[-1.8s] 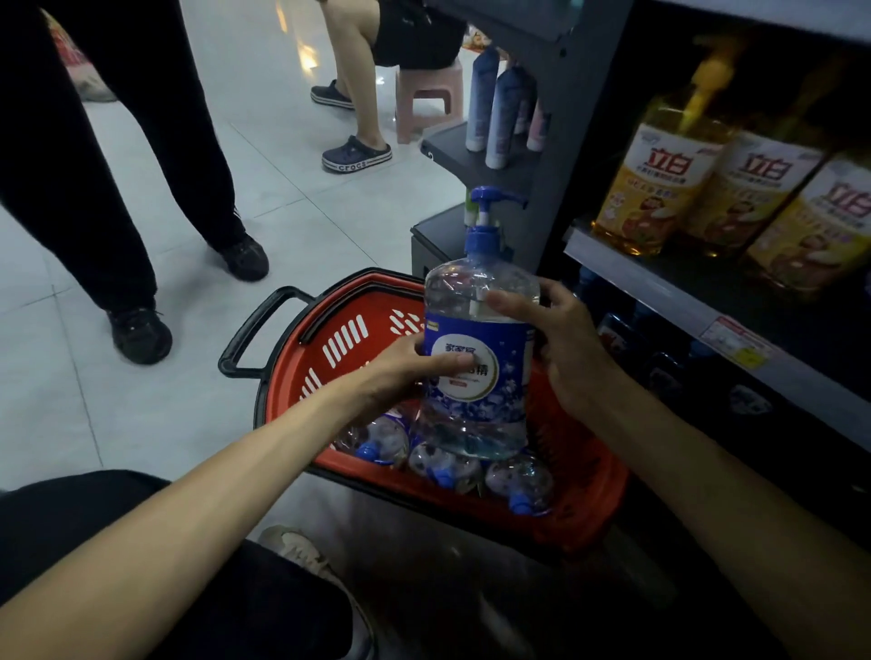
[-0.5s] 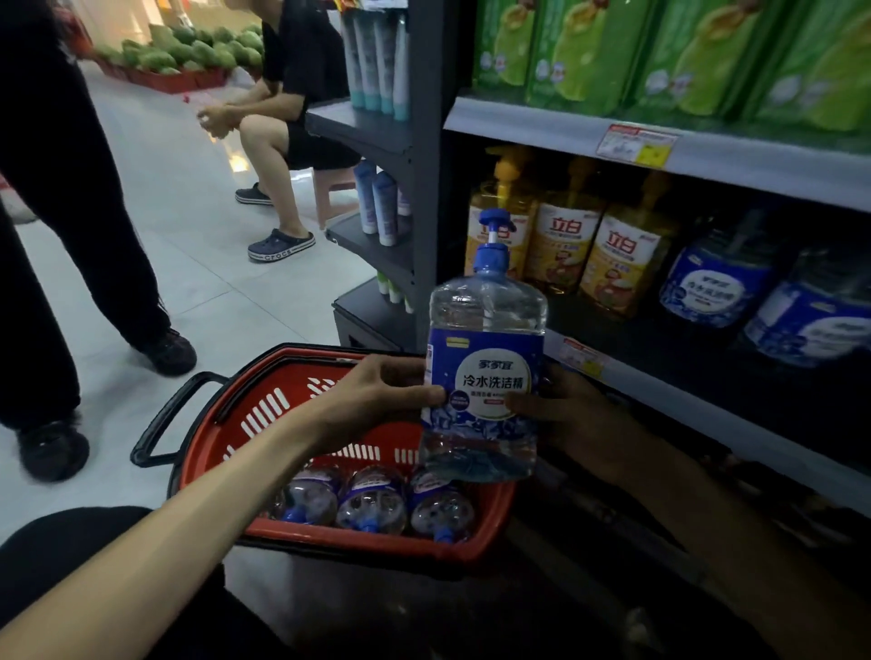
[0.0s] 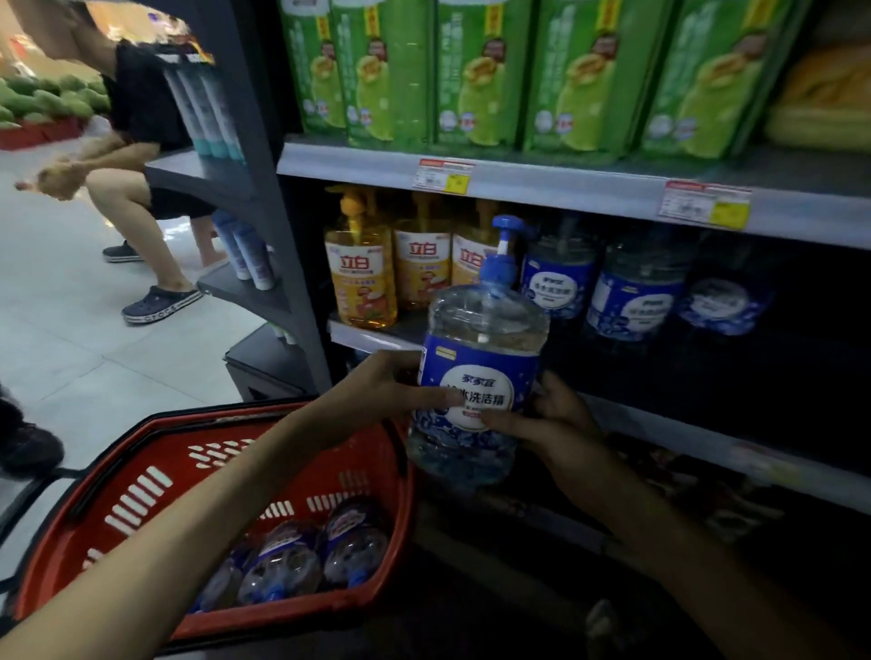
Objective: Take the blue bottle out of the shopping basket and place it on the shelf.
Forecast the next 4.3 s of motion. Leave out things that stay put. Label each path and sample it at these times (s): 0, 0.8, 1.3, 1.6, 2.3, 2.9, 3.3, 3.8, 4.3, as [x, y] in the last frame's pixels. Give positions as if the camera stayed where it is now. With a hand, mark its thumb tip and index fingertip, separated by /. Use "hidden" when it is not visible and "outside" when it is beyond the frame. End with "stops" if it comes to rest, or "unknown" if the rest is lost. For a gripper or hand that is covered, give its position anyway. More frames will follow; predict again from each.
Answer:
clear pump bottle with blue label: [476, 381] [757, 389] [808, 360] [811, 346] [762, 310] [757, 310] [765, 312] [747, 320] hidden
left hand: [456, 394]/[460, 377] [688, 397]/[692, 355] [730, 368]/[747, 318] [729, 375]/[734, 316] [737, 340]/[702, 307] [741, 331]/[699, 310] [692, 372]/[687, 337] [493, 408]/[476, 340] [243, 460]/[234, 394]
right hand: [481, 423]/[496, 365] [680, 429]/[731, 378] [726, 391]/[795, 350] [738, 389]/[796, 340] [740, 360]/[775, 310] [742, 350]/[768, 304] [732, 371]/[769, 331] [524, 398]/[542, 326] [343, 455]/[352, 372]

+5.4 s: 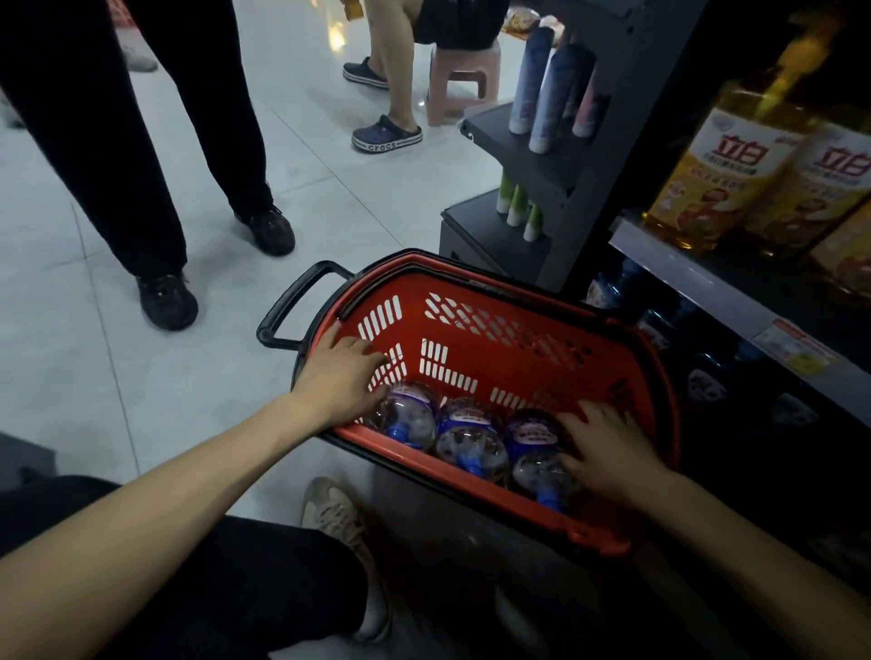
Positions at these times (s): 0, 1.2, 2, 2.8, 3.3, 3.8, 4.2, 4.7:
clear pump bottle with blue label: [406, 415] [400, 420] [403, 390] [441, 340] [480, 290] [547, 292] [647, 272] [834, 368]
left hand: [394, 388]/[387, 358] [387, 376]/[380, 358] [385, 378]/[378, 360] [390, 357]/[382, 315] [471, 294]/[466, 276] [551, 287]/[553, 289] [673, 283]/[635, 244] outside/[848, 254]
right hand: [556, 454]/[560, 415] [418, 431]/[370, 405] [387, 420]/[411, 370] [435, 332]/[462, 286] [490, 232]/[504, 211] [577, 199]/[569, 220] [659, 336]/[673, 258] [820, 422]/[793, 362]

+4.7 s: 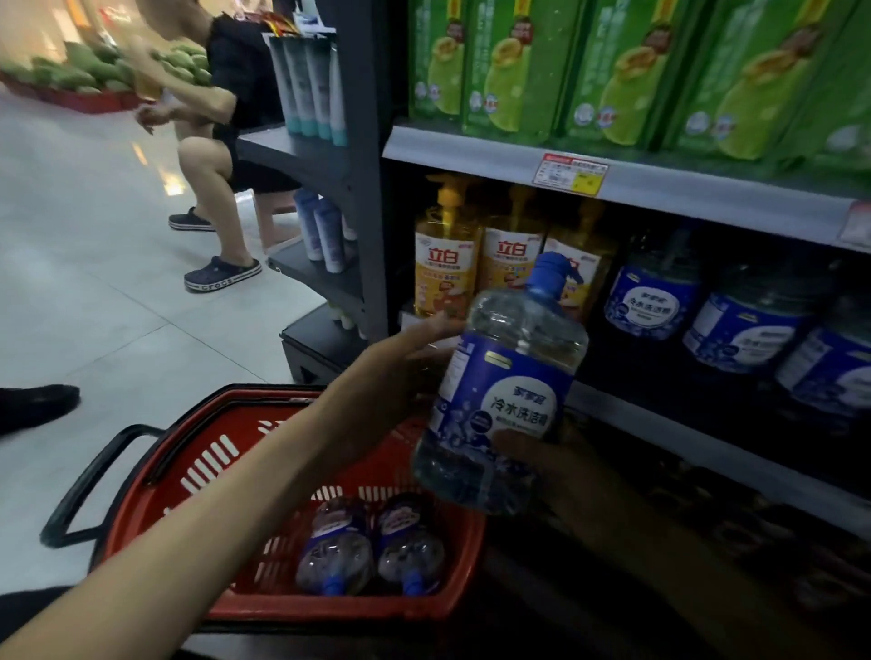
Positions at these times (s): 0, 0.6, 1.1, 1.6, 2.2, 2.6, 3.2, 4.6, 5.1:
clear pump bottle with blue label: [501, 401] [825, 433] outside outside outside outside outside outside hidden
left hand: [451, 327]/[468, 328] [706, 380]/[694, 346] outside outside outside outside outside [704, 431]/[703, 333] [381, 474]/[387, 383]
right hand: [487, 447]/[488, 402] [761, 480]/[733, 417] outside outside outside outside outside [740, 420]/[784, 339] [451, 463]/[462, 376]

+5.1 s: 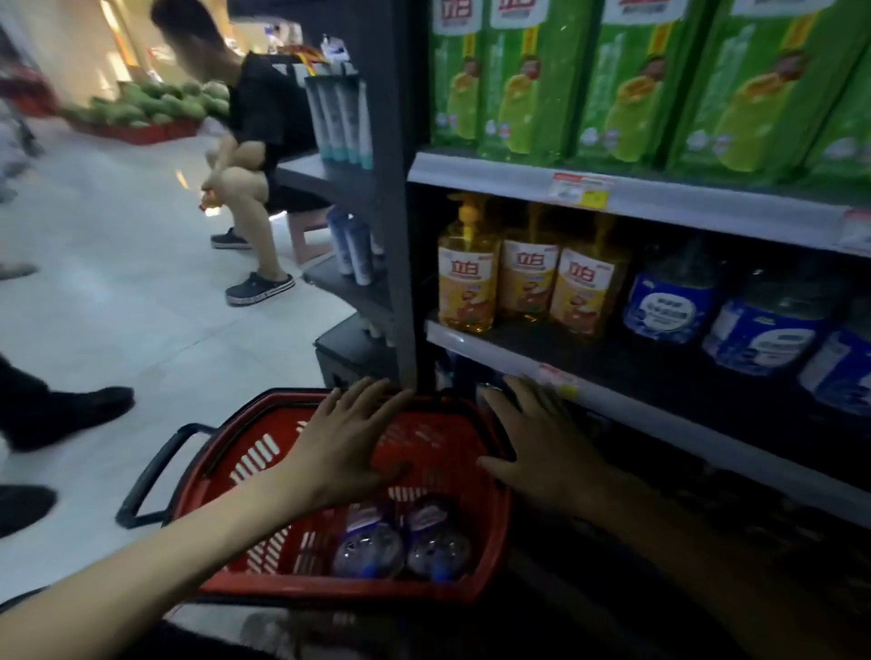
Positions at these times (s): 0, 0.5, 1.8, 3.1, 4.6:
clear pump bottle with blue label: [367, 543] [367, 543] [343, 529] [323, 410] [467, 372]
left hand: [408, 467]/[412, 384] [327, 518]/[328, 462] [296, 519]/[297, 494] [317, 448]/[309, 408] [443, 412]/[443, 373]
right hand: [472, 457]/[481, 378] [405, 521]/[372, 484] [344, 560]/[332, 548] [314, 354]/[314, 339] [460, 449]/[477, 372]

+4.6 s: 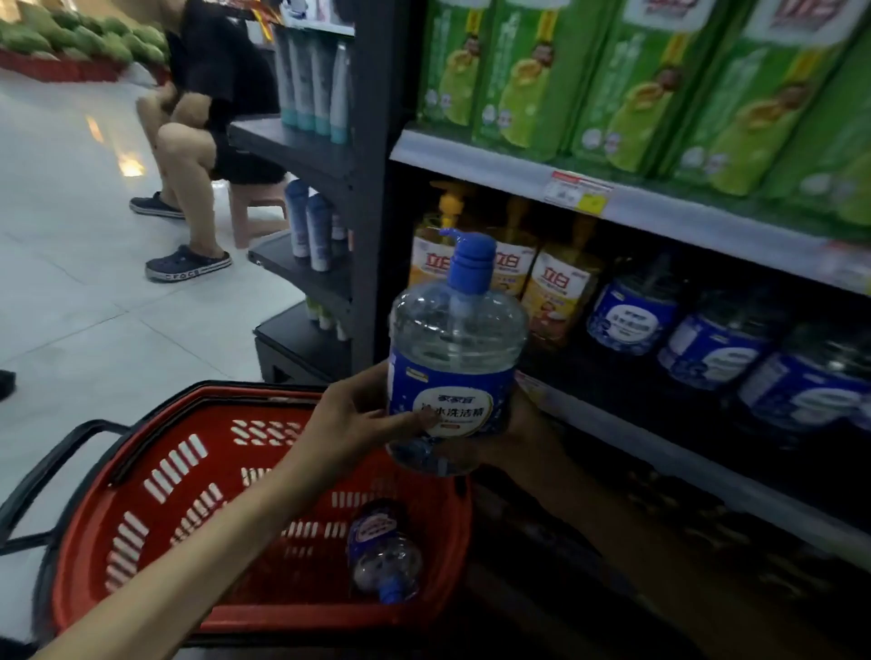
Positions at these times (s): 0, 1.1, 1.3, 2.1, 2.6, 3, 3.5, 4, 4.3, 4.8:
clear pump bottle with blue label: [453, 374] outside outside outside outside outside outside hidden hidden hidden
left hand: [428, 419]/[428, 374] outside outside outside outside [867, 483]/[859, 418] [575, 411]/[565, 329] [341, 440]/[331, 371] [280, 492]/[268, 439] [252, 533]/[247, 490]
right hand: [441, 458]/[459, 374] outside outside outside outside outside [618, 446]/[642, 371] [422, 447]/[434, 367] [387, 487]/[384, 451] [342, 573]/[381, 534]

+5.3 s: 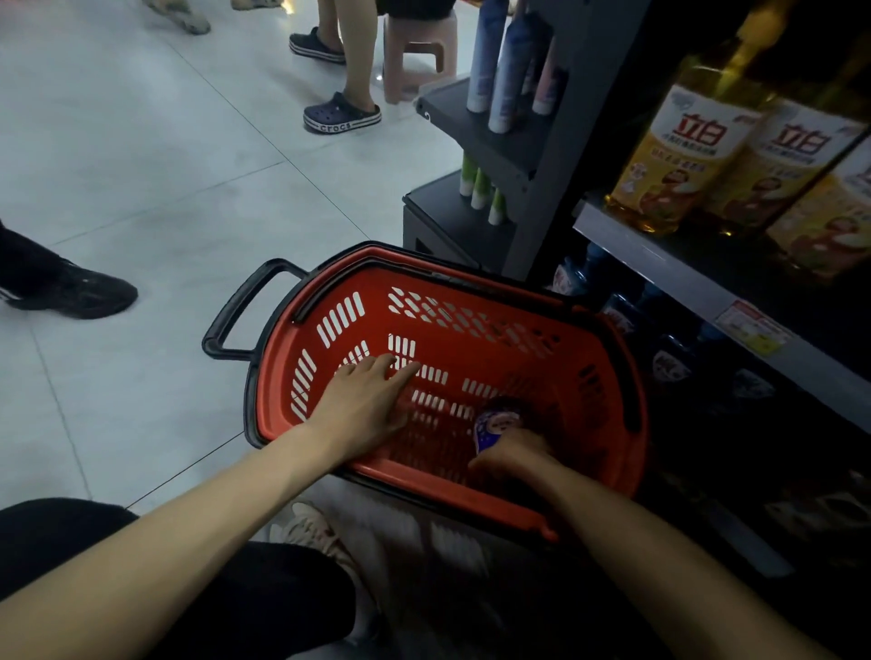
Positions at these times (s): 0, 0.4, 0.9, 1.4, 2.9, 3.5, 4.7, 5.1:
clear pump bottle with blue label: [501, 435] [486, 430] [478, 390] [466, 329] [688, 298] outside outside outside
right hand: [468, 465]/[517, 426] [496, 460]/[501, 387] unknown

